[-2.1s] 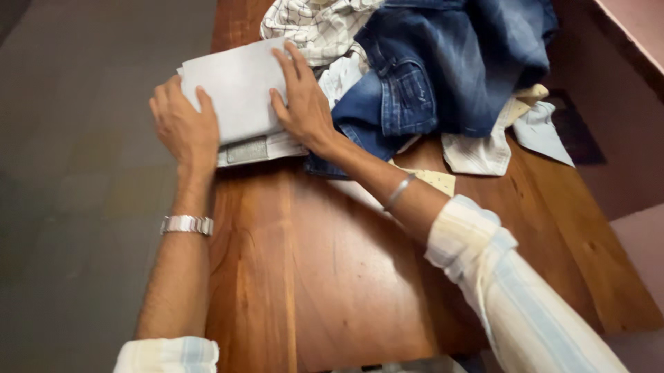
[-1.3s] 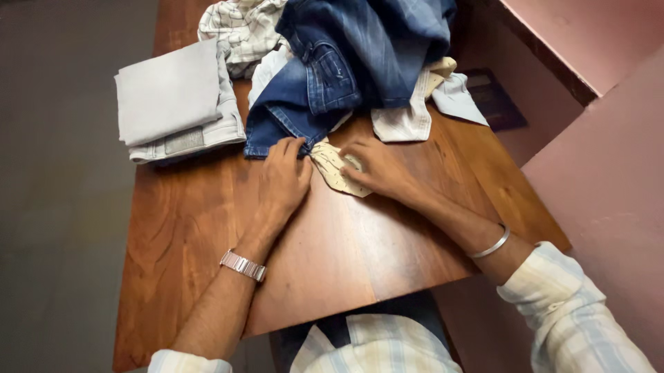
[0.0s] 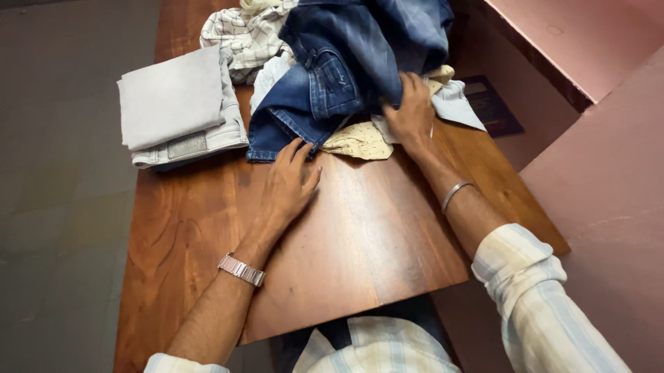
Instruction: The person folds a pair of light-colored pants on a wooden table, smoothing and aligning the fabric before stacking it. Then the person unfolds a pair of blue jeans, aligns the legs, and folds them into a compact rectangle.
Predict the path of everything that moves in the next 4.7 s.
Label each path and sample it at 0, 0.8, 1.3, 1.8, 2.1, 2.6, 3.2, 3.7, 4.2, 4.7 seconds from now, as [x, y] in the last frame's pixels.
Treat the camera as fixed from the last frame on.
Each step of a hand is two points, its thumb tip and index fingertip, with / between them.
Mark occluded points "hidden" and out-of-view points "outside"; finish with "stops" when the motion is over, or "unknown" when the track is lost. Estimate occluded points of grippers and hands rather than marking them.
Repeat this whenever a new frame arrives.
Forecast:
blue jeans: [358, 60] [462, 98] [382, 214] [267, 192] [216, 186] [190, 244] [266, 280] [197, 229] [253, 177] [323, 198]
yellow patterned shirt: [358, 141] [358, 141] [358, 141] [358, 141] [358, 141] [331, 94] [315, 94] [332, 64] stops
left hand: [319, 169]/[308, 144] [333, 177]/[318, 137] [292, 182]/[300, 161] [258, 175]/[253, 153] [253, 181]/[236, 154] [229, 201]/[204, 166] [181, 269]/[139, 217] [323, 214]/[287, 172] [357, 209]/[326, 172] [213, 165]/[254, 158]
right hand: [384, 94]/[408, 63] [473, 80]/[499, 51] [394, 181]/[385, 146] [353, 262]/[326, 235] [327, 252]/[303, 223] [302, 175]/[301, 139] [279, 101]/[281, 97] [261, 117]/[261, 78] [342, 162]/[323, 154] [386, 105]/[390, 106]

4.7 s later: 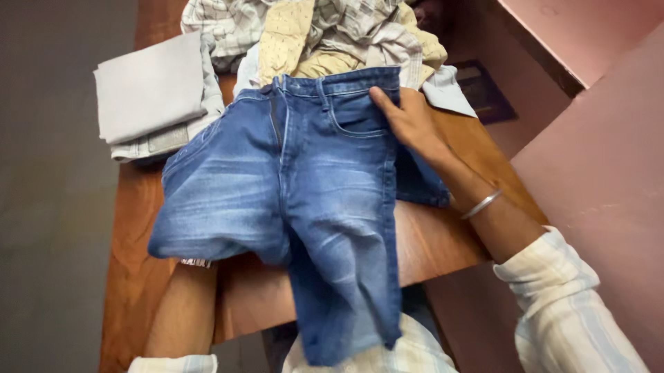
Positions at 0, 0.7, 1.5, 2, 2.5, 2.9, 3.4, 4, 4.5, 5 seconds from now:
blue jeans: [290, 197] [312, 185] [359, 128] [335, 135] [318, 140] [299, 188] [302, 187] [304, 215] [310, 222] [298, 199]
left hand: [192, 157]/[238, 149] [163, 133]/[216, 115] [286, 122]/[272, 43] unknown
right hand: [374, 91]/[378, 92] [400, 70]/[388, 79] [471, 6]/outside unknown

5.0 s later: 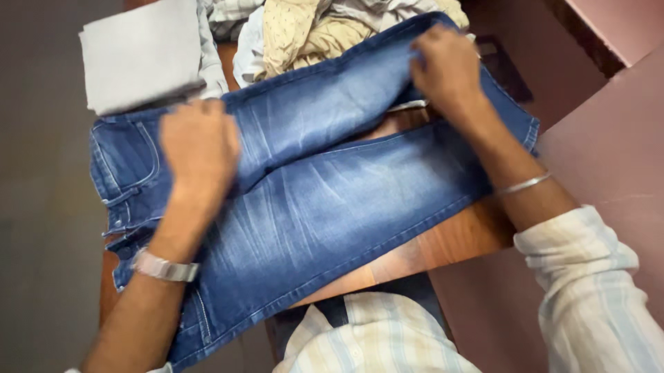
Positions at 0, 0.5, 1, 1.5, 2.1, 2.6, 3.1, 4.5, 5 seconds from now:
blue jeans: [306, 181] [311, 176] [306, 178] [302, 175] [287, 162] [297, 154] [296, 158] [296, 162] [296, 164]
left hand: [229, 117]/[217, 117] [270, 152]/[260, 151] [147, 146]/[95, 144] [152, 160]/[101, 153] [71, 104]/[17, 71] [170, 190]/[123, 178] [165, 239]/[106, 235] [84, 231]/[125, 230] [97, 244]/[80, 228]
right hand: [416, 61]/[420, 56] [377, 143]/[392, 135] [400, 96]/[422, 76] [480, 60]/[516, 26] [380, 127]/[382, 93] [390, 131]/[396, 114] [393, 143]/[400, 123] [386, 141]/[409, 131] [402, 135]/[432, 129]

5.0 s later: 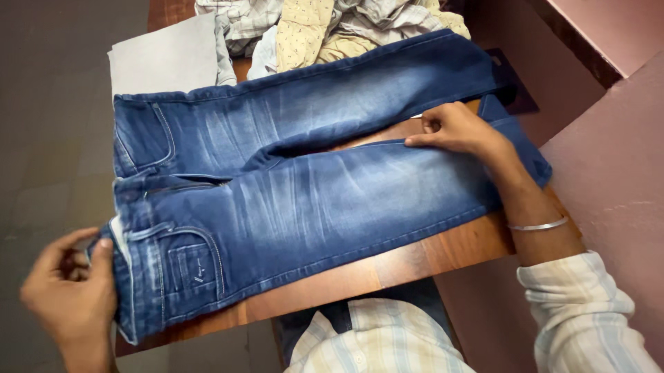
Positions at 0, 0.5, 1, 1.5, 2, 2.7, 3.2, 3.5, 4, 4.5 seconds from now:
left hand: [118, 245]/[103, 229] [149, 171]/[136, 166] [138, 142]/[114, 134] [295, 144]/[278, 139] [299, 157]/[289, 130] [304, 166]/[295, 145] [289, 157]/[275, 138] [255, 126]/[234, 96] [215, 89]/[205, 79] [230, 107]/[226, 82]
right hand: [408, 145]/[437, 139] [416, 139]/[435, 142] [410, 124]/[423, 115] [420, 117]/[407, 106] [436, 114]/[422, 110] [454, 102]/[453, 101] [455, 122]/[444, 111] [445, 90]/[443, 64] [442, 25]/[445, 15] [392, 55]/[414, 20]

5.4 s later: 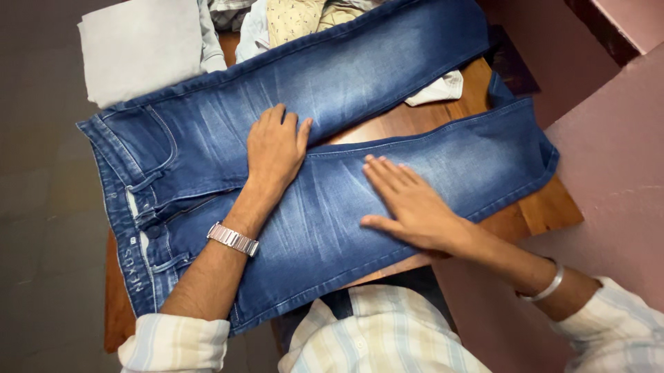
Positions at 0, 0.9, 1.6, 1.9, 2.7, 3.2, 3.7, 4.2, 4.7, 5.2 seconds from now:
blue jeans: [311, 161] [337, 151] [324, 152] [327, 147] [327, 154] [330, 149] [331, 152] [328, 175] [321, 200] [326, 207]
yellow patterned shirt: [306, 19] [306, 19] [306, 19] [306, 19] [306, 19] [306, 19] [306, 19] [306, 19] [306, 19] [318, 42]
left hand: [310, 123]/[294, 119] [340, 104]/[324, 110] [290, 117]/[294, 110] [279, 110]/[289, 112] [180, 92]/[240, 92] [233, 104]/[242, 111] [284, 133]/[243, 103] [274, 166]/[241, 132] unknown
right hand: [363, 222]/[369, 164] [479, 144]/[511, 107] [317, 306]/[276, 247] [308, 245]/[288, 187] [286, 295]/[236, 250] [278, 217]/[262, 165] [327, 145]/[326, 105] [353, 177]/[346, 130] [378, 90]/[372, 78] [330, 106]/[332, 103]

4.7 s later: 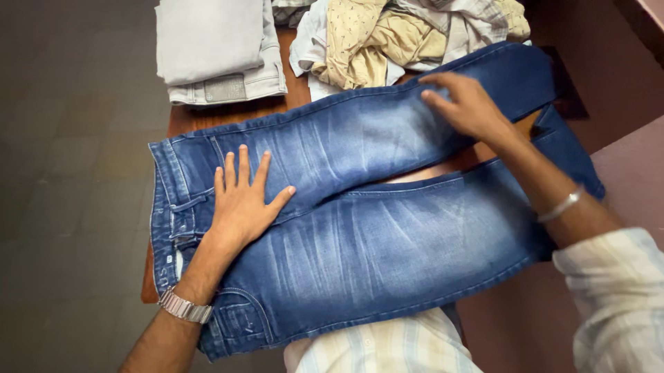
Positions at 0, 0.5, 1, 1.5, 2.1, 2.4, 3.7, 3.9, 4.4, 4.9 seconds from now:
blue jeans: [348, 197] [351, 204] [347, 206] [349, 201] [346, 196] [347, 194] [346, 185] [346, 188] [341, 190] [334, 187]
yellow patterned shirt: [371, 41] [373, 41] [366, 29] [368, 35] stops
right hand: [425, 96]/[421, 83] [373, 105]/[376, 102] [319, 94]/[310, 72] [395, 103]/[405, 86] [407, 74]/[412, 44] [343, 168]/[340, 123] [425, 112]/[448, 77] [425, 112]/[448, 78] [375, 269]/[377, 203] [469, 216]/[483, 165]

